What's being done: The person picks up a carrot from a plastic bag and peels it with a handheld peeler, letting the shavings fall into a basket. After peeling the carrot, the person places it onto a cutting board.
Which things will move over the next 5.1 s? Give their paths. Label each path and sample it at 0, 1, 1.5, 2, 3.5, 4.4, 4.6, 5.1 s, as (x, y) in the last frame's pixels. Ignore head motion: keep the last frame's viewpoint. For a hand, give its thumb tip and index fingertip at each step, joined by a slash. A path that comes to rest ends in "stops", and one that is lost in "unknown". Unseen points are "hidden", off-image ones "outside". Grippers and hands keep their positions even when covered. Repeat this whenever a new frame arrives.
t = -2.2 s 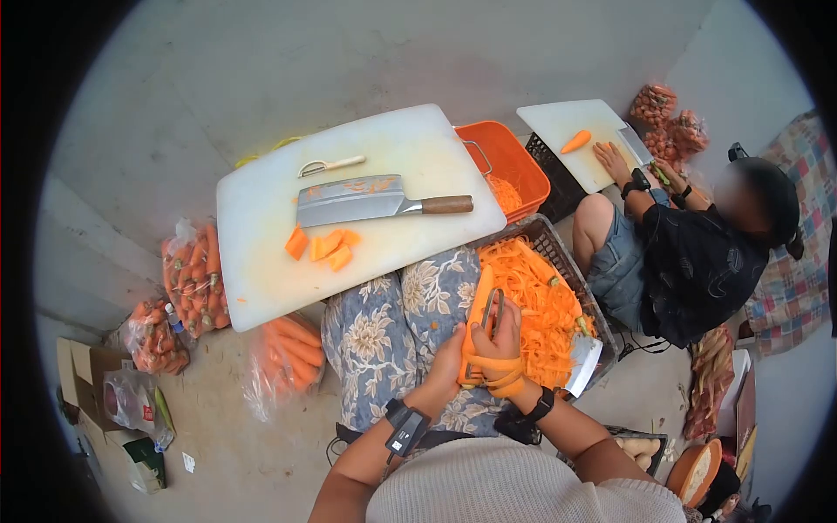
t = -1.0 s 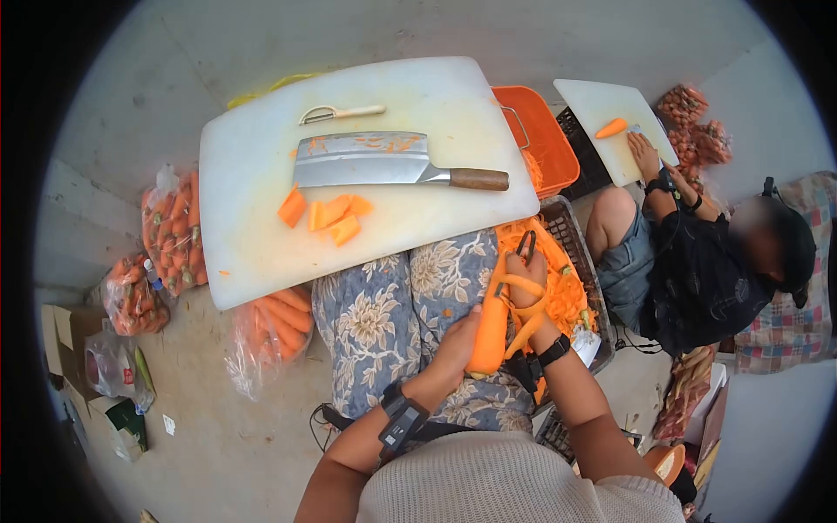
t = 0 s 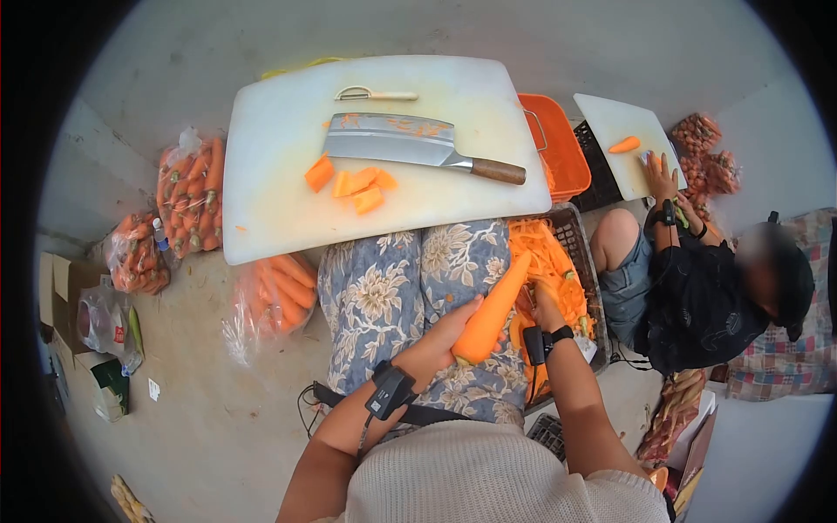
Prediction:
metal handheld peeler: (535, 245) (531, 256) (536, 245) hidden (514, 277) (549, 292) (557, 288) (530, 271)
right hand: (532, 275)/(526, 280) (510, 261)/(523, 255) (525, 238)/(530, 245) (541, 269)/(536, 272) (497, 284)/(517, 271) (548, 274)/(544, 277) (540, 291)/(543, 289) (511, 276)/(529, 271)

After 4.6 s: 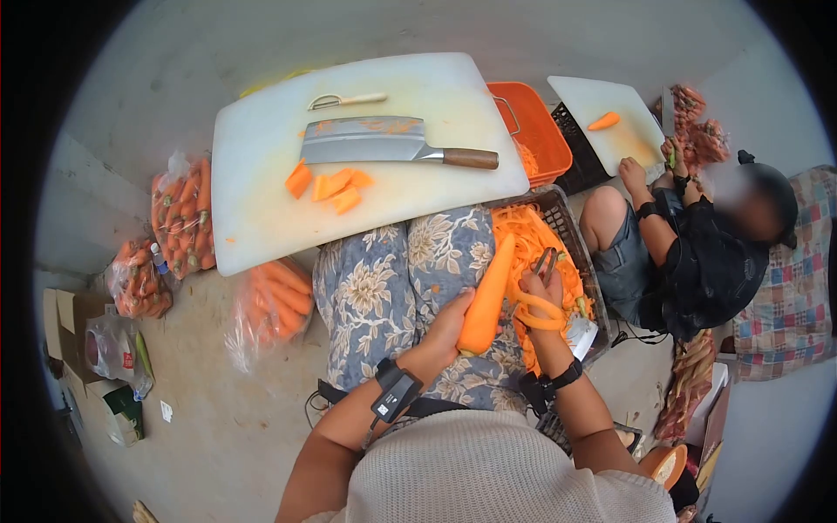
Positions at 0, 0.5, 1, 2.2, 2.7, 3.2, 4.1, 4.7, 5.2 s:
metal handheld peeler: (544, 267) (515, 253) (522, 232) (524, 274) (506, 262) (516, 227) (534, 268) (507, 263) (525, 227)
right hand: (526, 272)/(530, 270) (495, 259)/(513, 254) (510, 232)/(517, 241) (508, 281)/(515, 276) (486, 272)/(501, 262) (506, 228)/(512, 235) (515, 273)/(520, 269) (490, 272)/(505, 259) (511, 229)/(517, 239)

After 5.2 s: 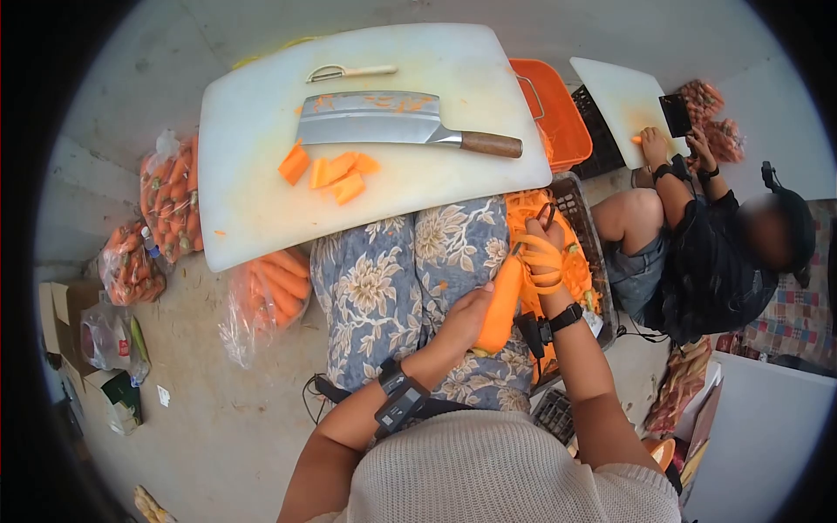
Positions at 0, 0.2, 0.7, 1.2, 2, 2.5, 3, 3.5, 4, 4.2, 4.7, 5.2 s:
large orange carrot: (502, 302) (503, 302) (500, 298) (499, 291) (503, 296) (496, 294) (496, 289) (494, 278) (497, 299) (496, 298) (499, 301) (494, 285)
metal handheld peeler: (543, 221) (544, 220) (557, 257) (548, 272) (544, 225) (561, 257) (529, 282) (518, 262) (541, 218) (543, 216) (566, 240) (511, 279)
left hand: (487, 284)/(503, 298) (490, 285)/(504, 298) (486, 288)/(501, 300) (482, 287)/(508, 295) (491, 283)/(503, 296) (482, 284)/(502, 300) (479, 285)/(506, 288) (477, 278)/(500, 279) (482, 279)/(500, 295) (482, 279)/(501, 296) (483, 287)/(502, 306) (477, 284)/(504, 288)
right hand: (528, 222)/(533, 234) (532, 219)/(534, 230) (557, 239)/(550, 243) (538, 276)/(538, 275) (532, 221)/(534, 230) (565, 234)/(562, 240) (508, 293)/(529, 270) (500, 273)/(521, 253) (526, 220)/(532, 226) (529, 213)/(532, 221) (570, 224)/(570, 230) (493, 291)/(515, 276)

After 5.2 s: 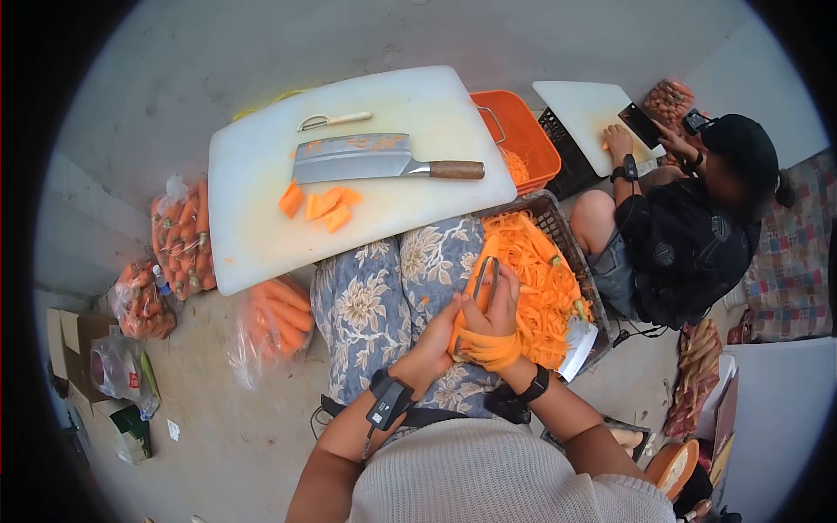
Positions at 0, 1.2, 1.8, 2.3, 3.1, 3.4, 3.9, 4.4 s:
large orange carrot: (472, 294) (479, 304) (483, 310) (475, 308) (483, 312) (484, 308) (479, 302) (474, 301)
metal handheld peeler: (484, 284) (516, 227) (551, 271) (491, 277) (520, 241) (526, 242) (515, 256) (498, 276)
left hand: (456, 293)/(483, 297) (467, 294)/(483, 306) (466, 304)/(485, 312) (457, 299)/(483, 305) (478, 304)/(486, 306) (475, 302)/(486, 308) (463, 298)/(485, 308) (458, 298)/(482, 302)
right hand: (468, 296)/(488, 280) (503, 227)/(505, 238) (536, 268)/(540, 273) (475, 288)/(494, 271) (508, 240)/(514, 250) (515, 241)/(516, 252) (525, 264)/(518, 272) (480, 286)/(495, 271)

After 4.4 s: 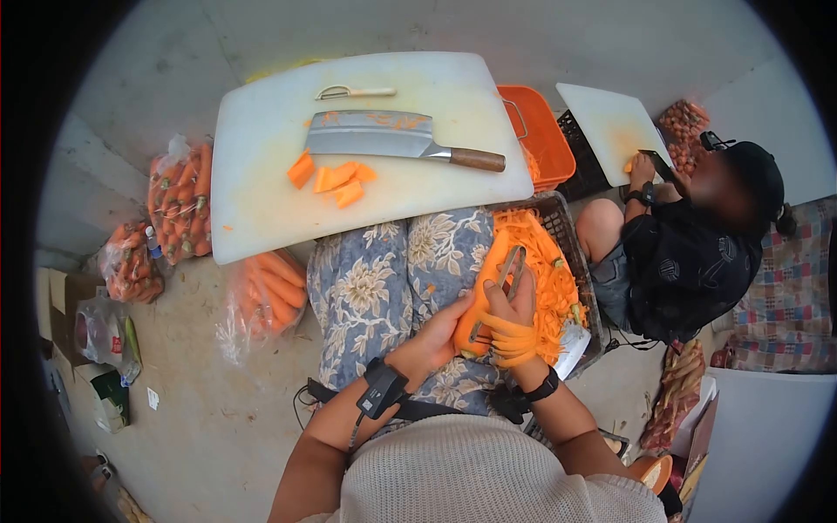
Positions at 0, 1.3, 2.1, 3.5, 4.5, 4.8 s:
metal handheld peeler: (510, 273) (527, 248) (497, 274) (522, 243) (513, 275) (527, 259)
right hand: (491, 281)/(506, 268) (528, 230)/(524, 239) (478, 284)/(507, 261) (527, 228)/(529, 238) (496, 284)/(512, 275) (509, 264)/(521, 263)

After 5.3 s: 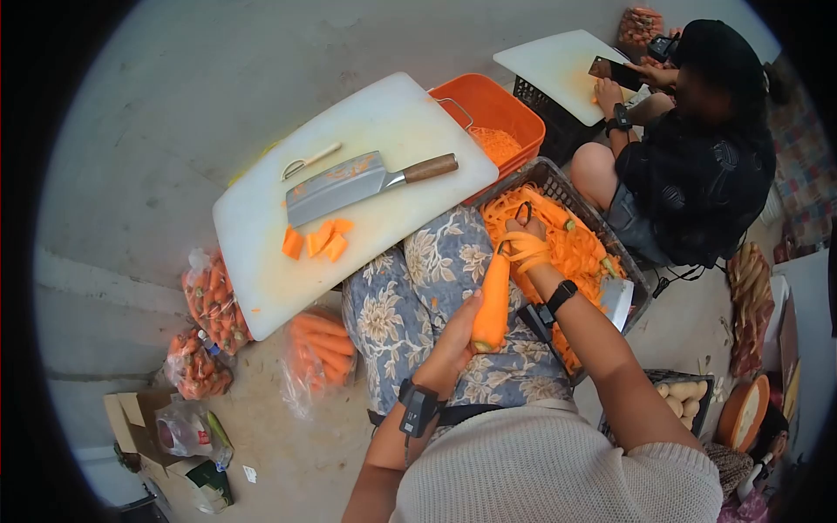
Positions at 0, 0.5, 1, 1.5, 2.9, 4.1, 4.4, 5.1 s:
large orange carrot: (493, 302) (483, 288) (485, 276) (485, 286) (474, 284) (485, 290) (482, 286) (478, 289)
metal handheld peeler: (521, 218) (530, 240) (503, 259) (502, 234) (489, 262) (518, 225) (545, 224) (494, 251)
left hand: (476, 290)/(496, 301) (460, 288)/(491, 293) (464, 278)/(491, 279) (465, 279)/(494, 287) (459, 284)/(489, 282) (465, 285)/(494, 295) (460, 285)/(493, 289) (461, 283)/(491, 288)
right hand: (512, 219)/(520, 228) (529, 225)/(530, 235) (489, 278)/(503, 249) (487, 244)/(502, 231) (472, 279)/(488, 252) (514, 205)/(516, 213) (530, 224)/(533, 221) (478, 263)/(488, 250)

